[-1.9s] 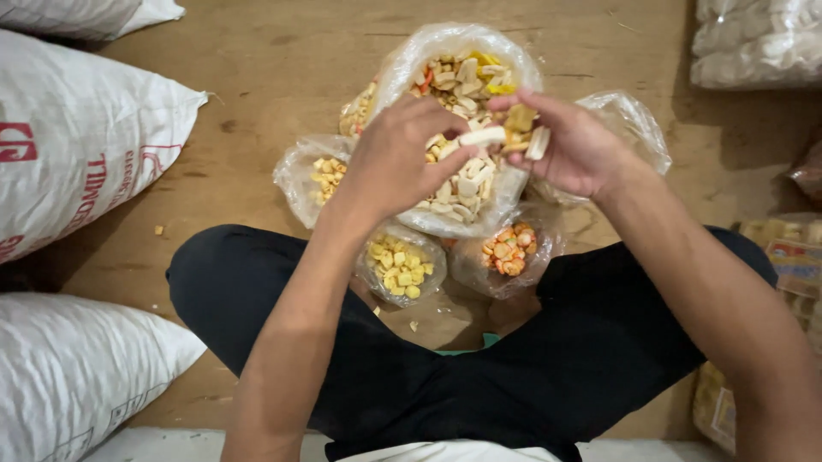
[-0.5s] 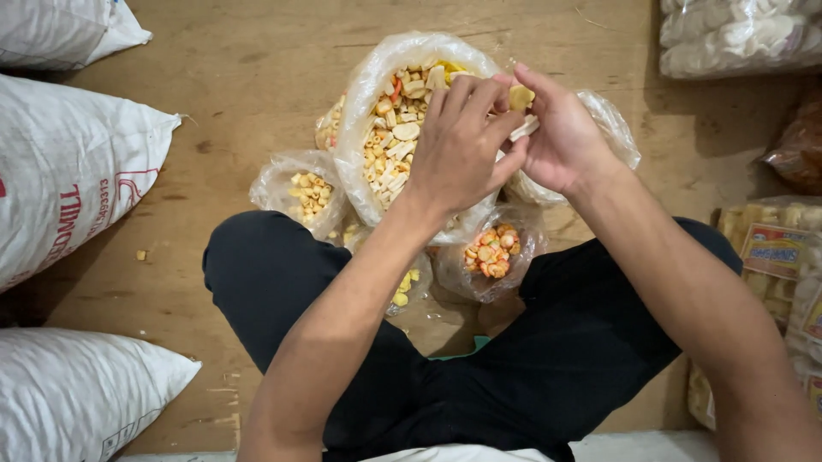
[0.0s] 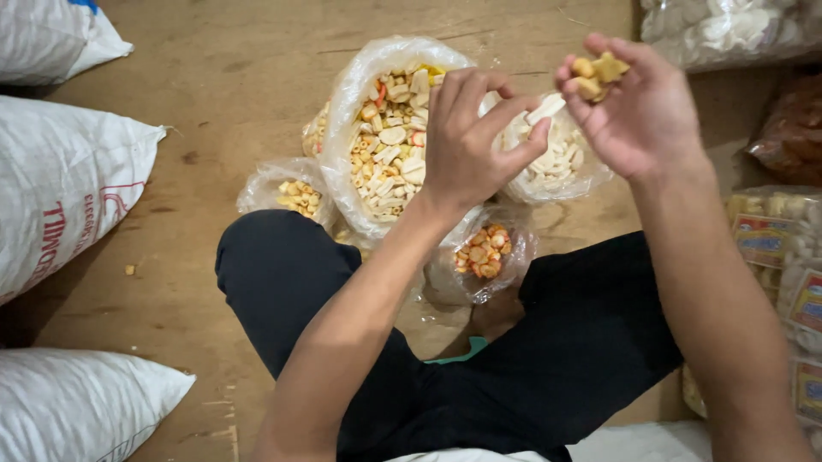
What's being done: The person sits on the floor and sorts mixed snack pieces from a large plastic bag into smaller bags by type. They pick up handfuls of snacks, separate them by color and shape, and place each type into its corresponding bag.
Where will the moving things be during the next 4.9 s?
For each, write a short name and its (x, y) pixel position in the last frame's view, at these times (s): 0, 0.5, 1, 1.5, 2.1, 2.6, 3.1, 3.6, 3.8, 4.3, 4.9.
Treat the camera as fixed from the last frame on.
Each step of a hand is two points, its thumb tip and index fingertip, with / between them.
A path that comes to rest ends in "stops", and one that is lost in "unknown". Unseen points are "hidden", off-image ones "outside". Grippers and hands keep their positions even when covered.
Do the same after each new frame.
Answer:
handful of yellow snack pieces: (596, 74) (589, 83) (481, 138) (437, 168) (422, 166) (422, 169) (424, 168) (427, 166) (426, 168) (428, 163) (422, 167)
left hand: (545, 119)/(532, 99) (547, 100)/(552, 79) (462, 157)/(461, 135) (301, 212)/(286, 195) (423, 195)/(412, 176) (411, 179)/(398, 179) (393, 177)/(386, 174) (399, 185)/(395, 180) (393, 180)/(387, 174) (311, 171)/(299, 170) (429, 193)/(415, 186)
right hand: (600, 47)/(590, 45) (593, 62)/(584, 47) (463, 137)/(452, 123) (424, 163)/(410, 158) (414, 130)/(393, 143) (413, 130)/(397, 151) (413, 129)/(401, 156) (419, 127)/(403, 154) (419, 129)/(403, 159) (418, 126)/(405, 155) (421, 122)/(401, 147)

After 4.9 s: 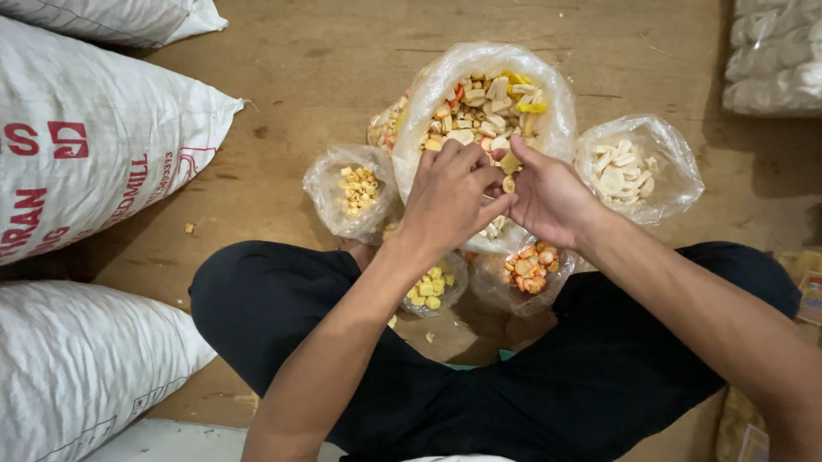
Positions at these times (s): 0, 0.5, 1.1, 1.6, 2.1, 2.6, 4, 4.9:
left hand: (511, 197)/(497, 189) (394, 190)/(375, 192) (397, 207)/(364, 198) (397, 202)/(371, 196) (408, 186)/(385, 176) (408, 173)/(388, 161) (488, 158)/(516, 186) (490, 155)/(520, 185)
right hand: (519, 127)/(492, 149) (482, 183)/(472, 187) (429, 286)/(425, 260) (479, 190)/(464, 163) (496, 188)/(489, 186) (486, 217)/(469, 209) (561, 186)/(533, 162) (582, 188)/(573, 178)

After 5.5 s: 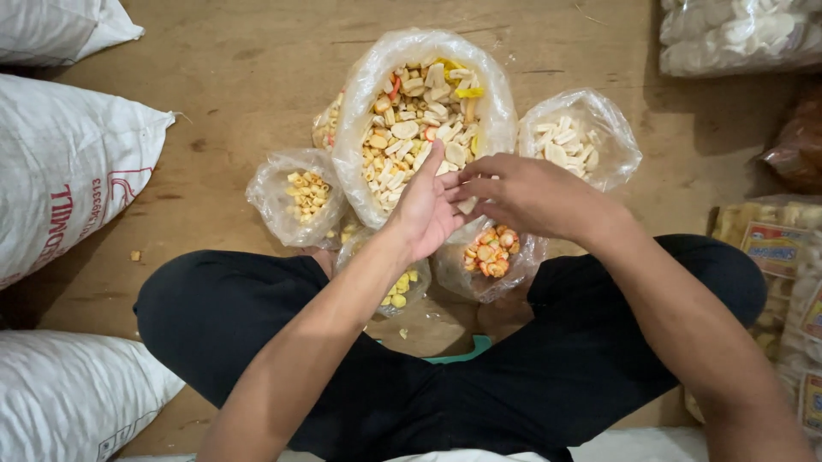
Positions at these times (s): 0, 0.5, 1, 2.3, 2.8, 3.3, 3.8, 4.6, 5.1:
handful of yellow and white snack pieces: hidden hidden hidden hidden hidden (407, 132) (433, 169) (430, 172) (428, 179)
left hand: (438, 141)/(482, 173) (334, 81)/(387, 86) (238, 82)/(314, 64) (208, 78)/(288, 59) (212, 79)/(292, 59) (362, 93)/(360, 70) (408, 173)/(412, 146) (408, 177)/(406, 150) (407, 185)/(406, 169)
right hand: (478, 213)/(459, 195) (572, 160)/(576, 131) (412, 175)/(400, 159) (359, 173)/(360, 165) (357, 173)/(359, 163) (393, 136)/(385, 125) (422, 155)/(405, 143) (423, 147)/(405, 146) (422, 155)/(403, 157)

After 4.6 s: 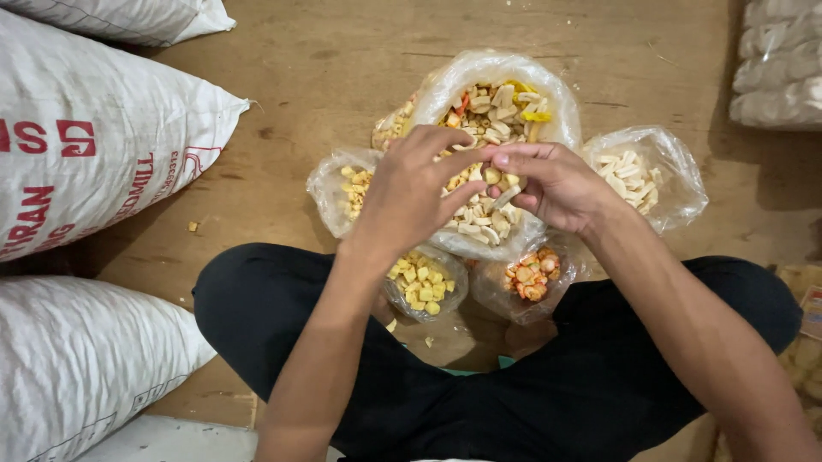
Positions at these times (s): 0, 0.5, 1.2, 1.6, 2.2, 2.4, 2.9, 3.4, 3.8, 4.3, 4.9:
left hand: (486, 184)/(488, 159) (485, 191)/(486, 176) (477, 188)/(465, 169) (503, 181)/(485, 181) (435, 174)/(422, 168) (383, 172)/(361, 160) (469, 198)/(477, 169) (383, 202)/(385, 167) (480, 195)/(479, 179) (486, 200)/(476, 187) (411, 197)/(397, 179)
right hand: (501, 159)/(482, 156) (497, 166)/(477, 166) (504, 161)/(486, 155) (499, 155)/(482, 151) (503, 148)/(482, 156) (504, 148)/(482, 154) (487, 185)/(468, 168) (494, 176)/(476, 157) (496, 173)/(480, 157) (491, 181)/(475, 162) (501, 176)/(485, 153)

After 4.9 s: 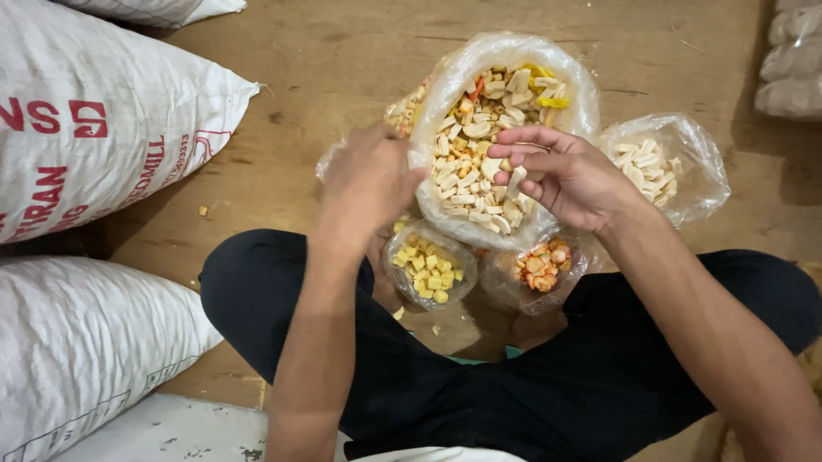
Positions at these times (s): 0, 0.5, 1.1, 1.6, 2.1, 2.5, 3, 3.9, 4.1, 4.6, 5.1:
handful of yellow and white snack pieces: (518, 172) (524, 177) (530, 158) (553, 149) (611, 106) (696, 124) (562, 183) hidden hidden hidden hidden
left hand: (423, 181)/(409, 163) (513, 181)/(509, 173) (495, 189)/(477, 180) (507, 200)/(494, 202) (482, 192)/(461, 205) (450, 191)/(454, 199) (510, 194)/(509, 188) (446, 196)/(431, 168) (444, 195)/(430, 166) (425, 192)/(424, 167) (423, 190)/(426, 162)
right hand: (518, 161)/(501, 137) (522, 161)/(507, 142) (534, 150)/(512, 123) (547, 133)/(525, 114) (592, 118)/(592, 82) (693, 100)/(680, 85) (525, 199)/(514, 164) (605, 172)/(612, 176) (573, 157)/(577, 146) (484, 145)/(488, 143) (467, 141)/(458, 127)

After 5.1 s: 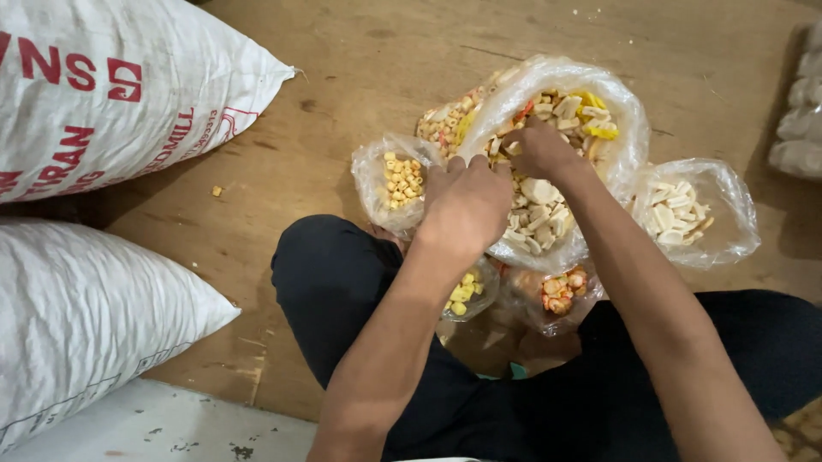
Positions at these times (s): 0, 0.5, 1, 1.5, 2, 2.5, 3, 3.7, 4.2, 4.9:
handful of yellow and orange ring snacks: hidden hidden hidden hidden hidden hidden (579, 136) (624, 200) (635, 180) (607, 213)
left hand: (491, 209)/(493, 181) (490, 206)/(488, 182) (488, 207)/(490, 180) (493, 203)/(493, 176) (489, 197)/(490, 176) (493, 200)/(488, 179) (519, 192)/(520, 167) (630, 202)/(627, 189) (528, 168)/(515, 163) (597, 193)/(639, 173)
right hand: (514, 161)/(505, 146) (507, 172)/(499, 163) (566, 163)/(566, 153) (488, 181)/(490, 152) (485, 197)/(485, 169) (496, 207)/(496, 182) (573, 130)/(568, 115) (616, 177)/(610, 168) (644, 165)/(625, 154) (608, 196)/(590, 187)

